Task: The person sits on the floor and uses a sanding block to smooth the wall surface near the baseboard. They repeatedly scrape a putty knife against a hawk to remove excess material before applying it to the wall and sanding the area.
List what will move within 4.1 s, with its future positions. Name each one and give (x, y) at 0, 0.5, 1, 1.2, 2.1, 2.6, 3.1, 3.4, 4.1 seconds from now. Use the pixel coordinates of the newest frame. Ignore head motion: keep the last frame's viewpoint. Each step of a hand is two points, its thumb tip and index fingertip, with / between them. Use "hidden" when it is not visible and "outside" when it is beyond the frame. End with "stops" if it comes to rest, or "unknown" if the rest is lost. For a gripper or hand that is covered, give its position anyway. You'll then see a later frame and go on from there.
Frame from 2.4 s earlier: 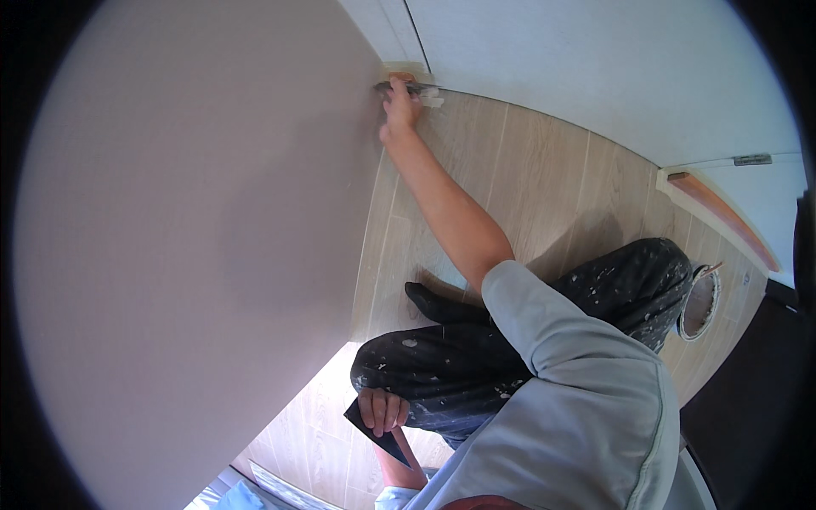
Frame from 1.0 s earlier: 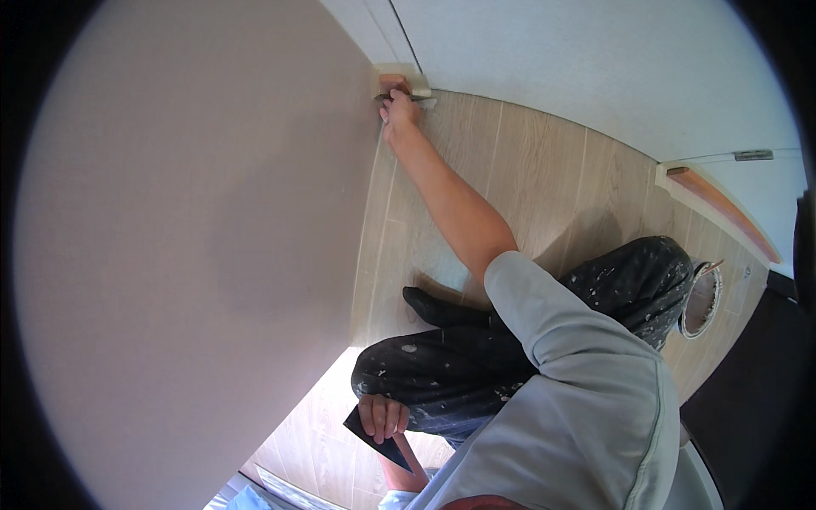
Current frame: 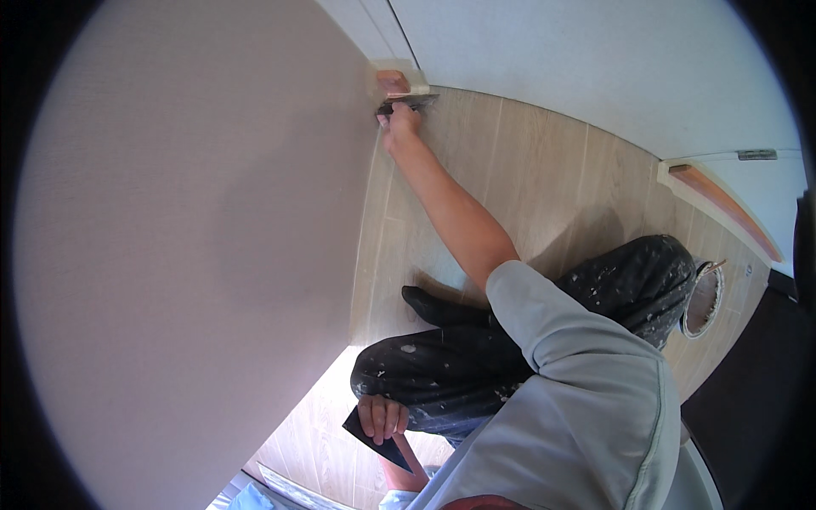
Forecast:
small grey metal scraper: (408, 102) (405, 99) (398, 81) (423, 119) (526, 387) (563, 359) (576, 367) (639, 384) (582, 377)
large blue-black steel scraper: (377, 439) (376, 439) (376, 439) (381, 435) (490, 411) (467, 422) (516, 417) (533, 398) (511, 422)
left hand: (361, 425)/(366, 435) (361, 425)/(365, 435) (359, 423)/(367, 434) (353, 419)/(369, 427) (444, 409)/(471, 380) (411, 433)/(431, 395) (500, 439)/(503, 410) (510, 411)/(507, 390) (468, 417)/(496, 396)
right hand: (391, 102)/(397, 99) (390, 94)/(395, 92) (388, 85)/(394, 82) (415, 124)/(415, 117) (564, 376)/(516, 427) (580, 358)/(561, 370) (606, 361)/(582, 337) (667, 383)/(640, 358) (601, 380)/(563, 410)

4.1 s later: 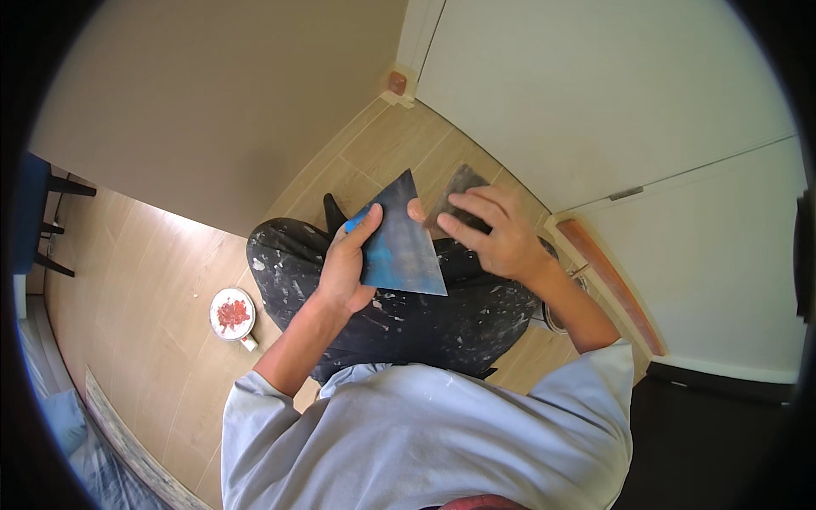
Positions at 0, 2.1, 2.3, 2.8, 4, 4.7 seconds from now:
small grey metal scraper: (460, 201) (413, 83) stops
large blue-black steel scraper: (398, 242) (388, 188) stops
left hand: (374, 205)/(395, 210) (374, 165)/(388, 172) stops
right hand: (473, 232)/(444, 222) (413, 105)/(407, 93) (415, 107)/(410, 97) stops

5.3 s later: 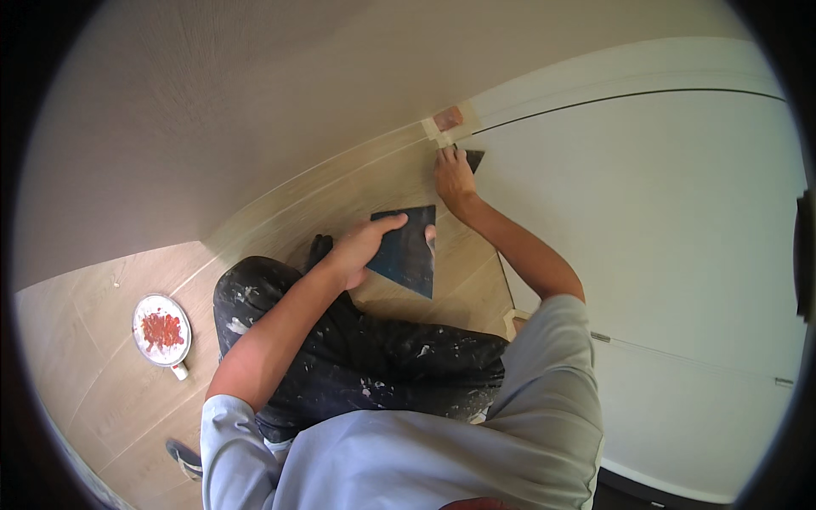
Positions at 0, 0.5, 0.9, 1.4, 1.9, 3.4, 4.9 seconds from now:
small grey metal scraper: (471, 159) (477, 272) (527, 284) (505, 284) (477, 143) (451, 133) (480, 172)
large blue-black steel scraper: (407, 249) (429, 271) (430, 299) (426, 296) (384, 233) (396, 247) (396, 239)
left hand: (403, 215)/(407, 222) (422, 234)/(432, 237) (434, 266)/(430, 250) (431, 257)/(430, 249) (373, 205)/(381, 207) (389, 214)/(395, 216) (388, 208)/(395, 212)
right hand: (447, 174)/(444, 161) (476, 301)/(469, 286) (539, 310)/(521, 295) (519, 311)/(494, 302) (462, 166)/(456, 147) (440, 155)/(440, 142) (454, 187)/(448, 169)

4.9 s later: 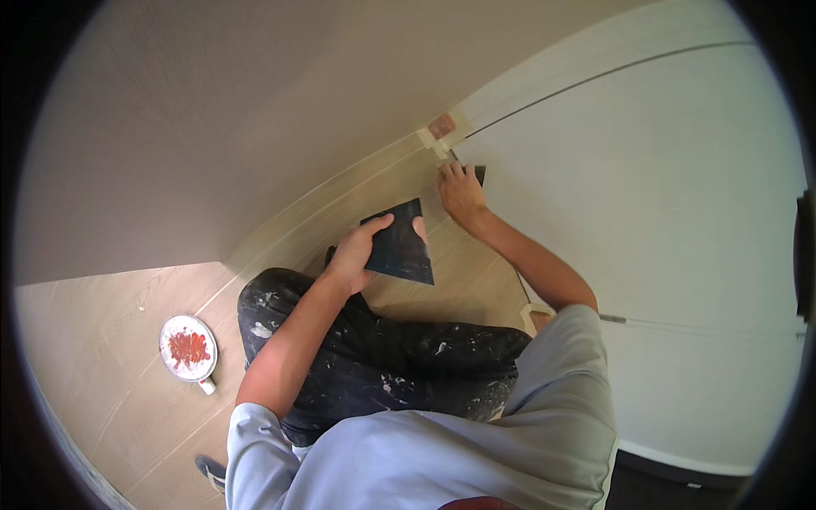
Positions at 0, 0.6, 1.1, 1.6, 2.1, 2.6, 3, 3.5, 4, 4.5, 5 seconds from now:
small grey metal scraper: (474, 175) (491, 294) (534, 310) (525, 297) (444, 199) (440, 137) (436, 137) (433, 140) (436, 137) (436, 142) (434, 233)
large blue-black steel scraper: (400, 244) (424, 317) (442, 315) (431, 284) (341, 253) (349, 253) stops
left hand: (390, 216)/(397, 219) (424, 287)/(434, 285) (449, 287)/(440, 262) (420, 251)/(418, 231) (329, 221)/(335, 213) (333, 221)/(340, 216) (335, 225)/(343, 220) (337, 225)/(345, 221) (332, 224)/(342, 222) (336, 223)/(346, 222) (343, 223)/(353, 218)
right hand: (452, 192)/(444, 176) (486, 324)/(483, 308) (539, 333)/(535, 317) (529, 320)/(515, 310) (455, 199)/(445, 185) (432, 147)/(445, 127) (427, 137)/(443, 124) (423, 134)/(437, 123) (426, 138)/(442, 123) (425, 139)/(439, 125) (437, 253)/(432, 212)

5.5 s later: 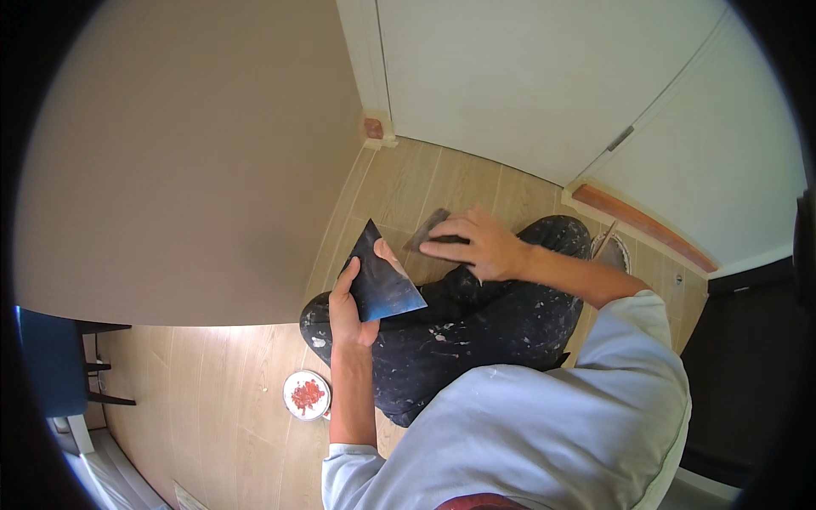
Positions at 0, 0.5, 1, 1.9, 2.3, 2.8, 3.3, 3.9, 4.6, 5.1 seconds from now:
small grey metal scraper: (436, 235) (469, 226) (464, 206) (488, 222) (492, 244) (531, 219) (513, 277) (526, 210) (559, 179) (601, 202)
large blue-black steel scraper: (380, 275) (386, 275) (409, 261) (410, 272) (427, 234) (476, 281) (466, 252) (448, 255) (461, 242) (322, 308)
left hand: (358, 260)/(368, 246) (359, 252)/(363, 239) (380, 235)/(380, 224) (388, 246)/(398, 231) (405, 235)/(394, 223) (449, 263)/(452, 277) (456, 237)/(474, 238) (431, 224)/(441, 225) (446, 210)/(454, 215) (302, 290)/(312, 281)
right hand: (465, 261)/(421, 257) (500, 243)/(465, 225) (500, 225)/(461, 224) (498, 249)/(484, 225) (514, 231)/(494, 227) (555, 215)/(533, 204) (518, 300)/(508, 302) (548, 232)/(518, 225) (582, 194)/(557, 186) (609, 213)/(597, 194)

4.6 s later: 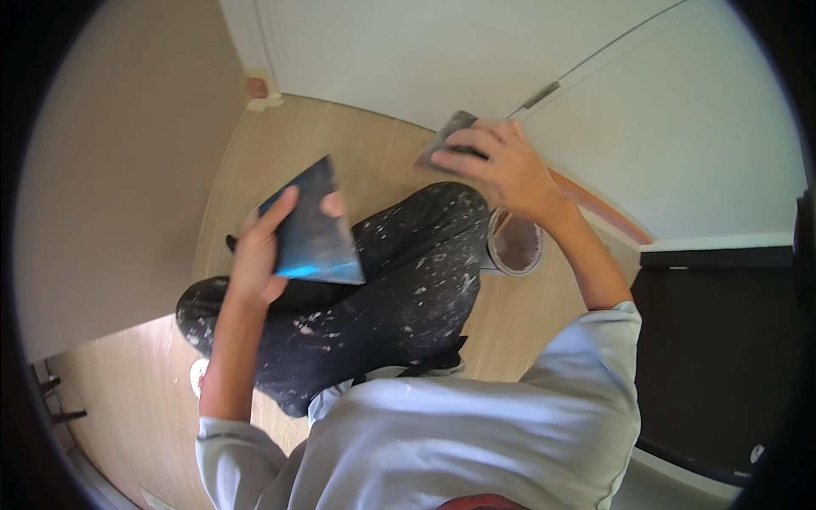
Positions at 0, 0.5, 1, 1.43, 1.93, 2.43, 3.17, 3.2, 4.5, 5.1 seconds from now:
small grey metal scraper: (451, 145) (523, 167) (520, 162) (516, 161) (517, 164) (516, 159) (518, 168) (522, 169) (468, 158) (488, 171)
large blue-black steel scraper: (312, 228) (199, 296) (190, 311) (189, 312) (187, 313) (185, 312) (191, 307) (196, 309) (301, 261) (208, 257)
left hand: (290, 192)/(308, 193) (178, 280)/(189, 266) (170, 297)/(182, 282) (169, 298)/(181, 283) (166, 299)/(178, 284) (167, 299)/(176, 283) (172, 294)/(183, 279) (177, 293)/(187, 279) (272, 225)/(293, 222) (196, 243)/(206, 230)
right hand: (484, 165)/(446, 154) (532, 180)/(519, 158) (517, 182)/(510, 158) (512, 179)/(504, 157) (513, 183)/(505, 162) (513, 176)/(507, 155) (522, 187)/(511, 167) (526, 186)/(514, 166) (489, 163)/(459, 151) (491, 182)/(497, 176)

